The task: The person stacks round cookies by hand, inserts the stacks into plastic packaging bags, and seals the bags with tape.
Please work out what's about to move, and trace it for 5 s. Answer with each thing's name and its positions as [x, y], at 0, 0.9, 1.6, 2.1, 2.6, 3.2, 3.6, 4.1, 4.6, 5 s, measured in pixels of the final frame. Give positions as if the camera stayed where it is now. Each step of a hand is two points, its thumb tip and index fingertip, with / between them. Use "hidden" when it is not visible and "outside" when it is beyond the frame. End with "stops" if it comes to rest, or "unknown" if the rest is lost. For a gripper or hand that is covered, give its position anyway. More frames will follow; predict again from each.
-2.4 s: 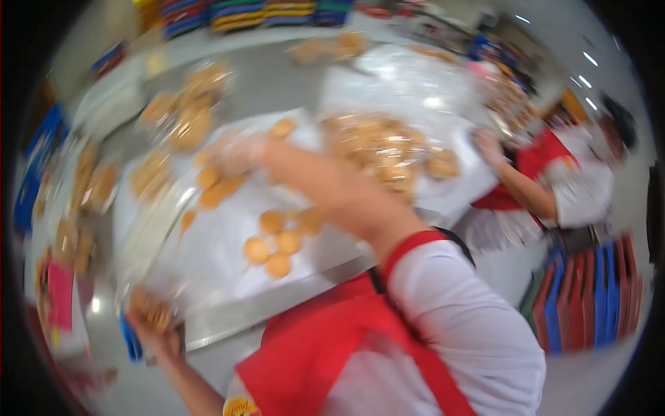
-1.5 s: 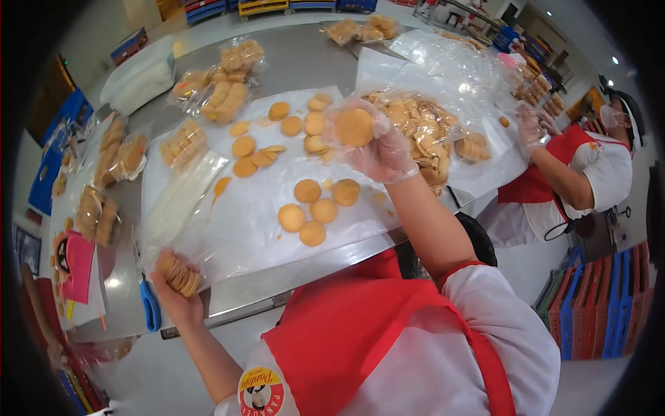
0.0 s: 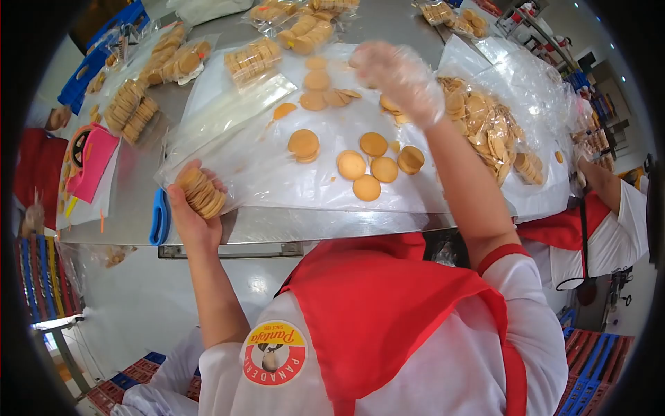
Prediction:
stack of round cookies: hidden [407, 73] [418, 93] [426, 96] [429, 89] [442, 107] [443, 112] [367, 105] [369, 106] [430, 93]
right hand: [360, 67]/[359, 63] [401, 75]/[390, 67] [400, 99]/[403, 71] [445, 77]/[413, 80] [429, 96]/[422, 73] [453, 86]/[442, 97] [445, 87]/[426, 86] [366, 104]/[367, 91] [368, 109]/[374, 99] [438, 80]/[433, 64]

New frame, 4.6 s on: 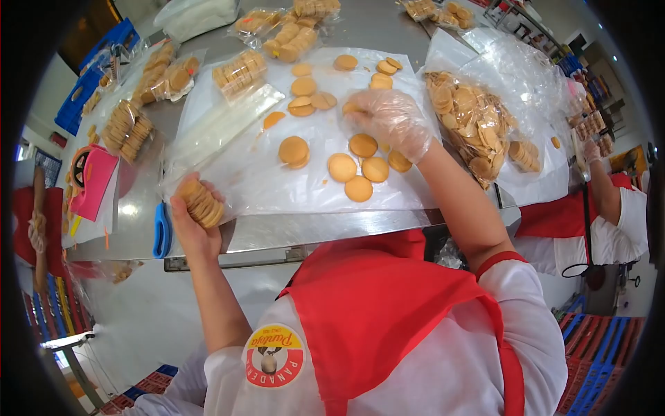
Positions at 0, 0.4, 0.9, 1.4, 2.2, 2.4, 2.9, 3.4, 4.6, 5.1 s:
clear plastic bag of stacked cookies: [201, 203] [201, 203] [202, 205] [203, 204] [202, 204] [203, 203] [201, 202] [200, 204] [199, 203] [230, 196]
stack of round cookies: [354, 108] [412, 89] [425, 96] [407, 106] [377, 123] [370, 127] [360, 121] [350, 117] [376, 184] [362, 143]
left hand: [168, 197]/[196, 174] [169, 198]/[197, 174] [169, 197]/[195, 175] [171, 199]/[195, 176] [170, 198]/[196, 174] [170, 199]/[197, 175] [169, 197]/[197, 174] [165, 200]/[193, 176] [163, 198]/[193, 174] [188, 188]/[227, 160]
right hand: [353, 111]/[359, 101] [419, 75]/[413, 60] [422, 82]/[412, 66] [420, 96]/[409, 78] [356, 113]/[352, 95] [371, 134]/[357, 121] [359, 136]/[355, 117] [347, 125]/[344, 112] [380, 199]/[370, 161] [366, 173]/[360, 118]

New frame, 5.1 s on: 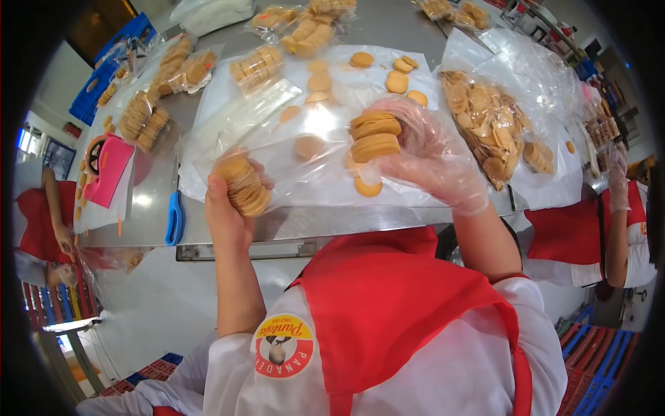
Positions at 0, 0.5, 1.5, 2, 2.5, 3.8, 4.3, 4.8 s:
clear plastic bag of stacked cookies: [244, 185] [244, 183] [556, 278] [352, 258] [227, 232] [208, 202] [208, 202] [214, 185]
stack of round cookies: [375, 136] [391, 137] [422, 123] [442, 114] [438, 113] [380, 113] [377, 121] [385, 134]
left hand: [203, 176]/[242, 150] [202, 175]/[240, 148] [372, 318]/[396, 275] [383, 316]/[404, 279] [234, 237]/[229, 205] [174, 196]/[203, 176] [176, 196]/[205, 175] [177, 176]/[207, 153]
right hand: [378, 165]/[374, 112] [389, 173]/[389, 116] [423, 142]/[417, 105] [451, 132]/[443, 96] [438, 127]/[435, 102] [384, 122]/[372, 97] [374, 131]/[366, 109] [385, 161]/[382, 116]

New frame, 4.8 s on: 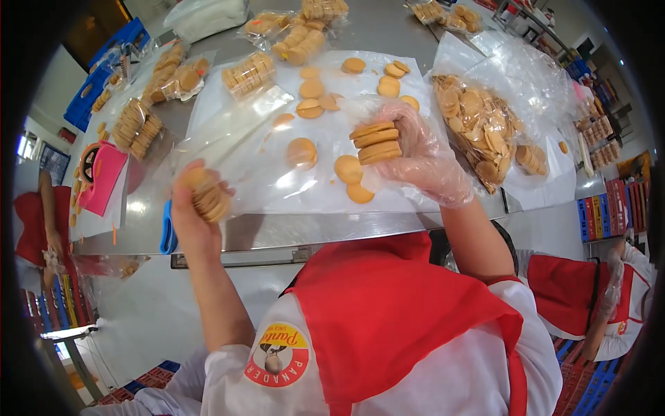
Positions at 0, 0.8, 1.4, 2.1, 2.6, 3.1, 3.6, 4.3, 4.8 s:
clear plastic bag of stacked cookies: [208, 194] [257, 178] [267, 178] [276, 187] [262, 206] [298, 229] [288, 214] [305, 226] [307, 229]
stack of round cookies: [376, 142] [421, 156] [384, 180] [358, 184] [341, 212] [319, 222] hidden hidden hidden
left hand: [171, 186]/[200, 162] [223, 168]/[265, 136] [253, 173]/[275, 148] [296, 205]/[276, 172] [285, 234]/[259, 188] [323, 259]/[289, 201] [308, 241]/[276, 187] [341, 265]/[300, 187] [328, 266]/[295, 194]
right hand: [377, 170]/[373, 124] [428, 178]/[410, 126] [395, 200]/[371, 161] [374, 198]/[368, 166] [344, 230]/[333, 206] [332, 214]/[303, 206] [311, 218]/[302, 226] [315, 258]/[313, 248] [336, 217]/[340, 256]

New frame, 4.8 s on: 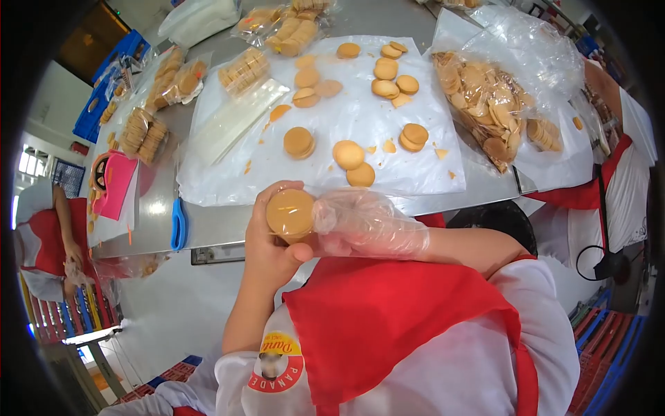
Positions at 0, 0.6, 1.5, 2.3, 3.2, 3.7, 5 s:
clear plastic bag of stacked cookies: [292, 215] [196, 212] [199, 209] [225, 200] [221, 244] [231, 239] [242, 242]
round cookie: hidden hidden [390, 96] [326, 182] [268, 248] hidden hidden
left hand: [310, 252]/[285, 183] [155, 217]/[180, 188] [159, 210]/[185, 185] [215, 197]/[218, 171] [234, 265]/[217, 229] [247, 272]/[223, 233] [264, 283]/[234, 245]
right hand: [315, 202]/[329, 242] [407, 72]/[407, 66] [411, 110]/[369, 80] [342, 179]/[332, 171] [258, 263]/[258, 241] [252, 265]/[240, 233] [268, 253]/[262, 229]

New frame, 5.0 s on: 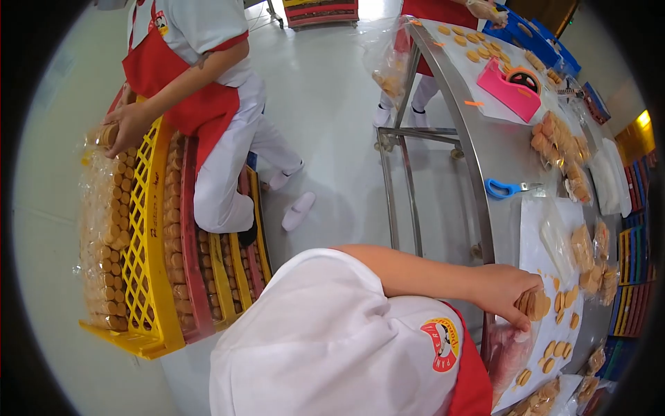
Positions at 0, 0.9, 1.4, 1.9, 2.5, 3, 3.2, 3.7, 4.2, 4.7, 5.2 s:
clear plastic bag of stacked cookies: [533, 304] [526, 319] [532, 331] [544, 324] [551, 328] [552, 404] [555, 397] [557, 380] [560, 383] [562, 383] [551, 380]
cookie pack with yellow tape: [610, 285] [610, 285] [610, 285] [610, 285] [610, 285] [610, 285] [610, 285] [593, 324] [579, 348] [610, 356] [626, 289]
left hand: [519, 332]/[531, 296] [517, 341]/[533, 308] [517, 349]/[534, 317] [534, 345]/[550, 313] [537, 350]/[555, 320] [606, 311]/[606, 298] [616, 285]/[609, 267] [601, 319]/[610, 302] [585, 347]/[591, 326] [602, 356]/[619, 346] [610, 288]/[625, 279]
right hand: [528, 328]/[521, 303] [520, 323]/[508, 305] [535, 353]/[524, 342] [525, 348]/[527, 341] [544, 343]/[540, 340] [538, 408]/[539, 407] [550, 402]/[551, 397] [549, 389]/[549, 385] [553, 392]/[552, 386] [555, 392]/[555, 386] [532, 389]/[543, 390]

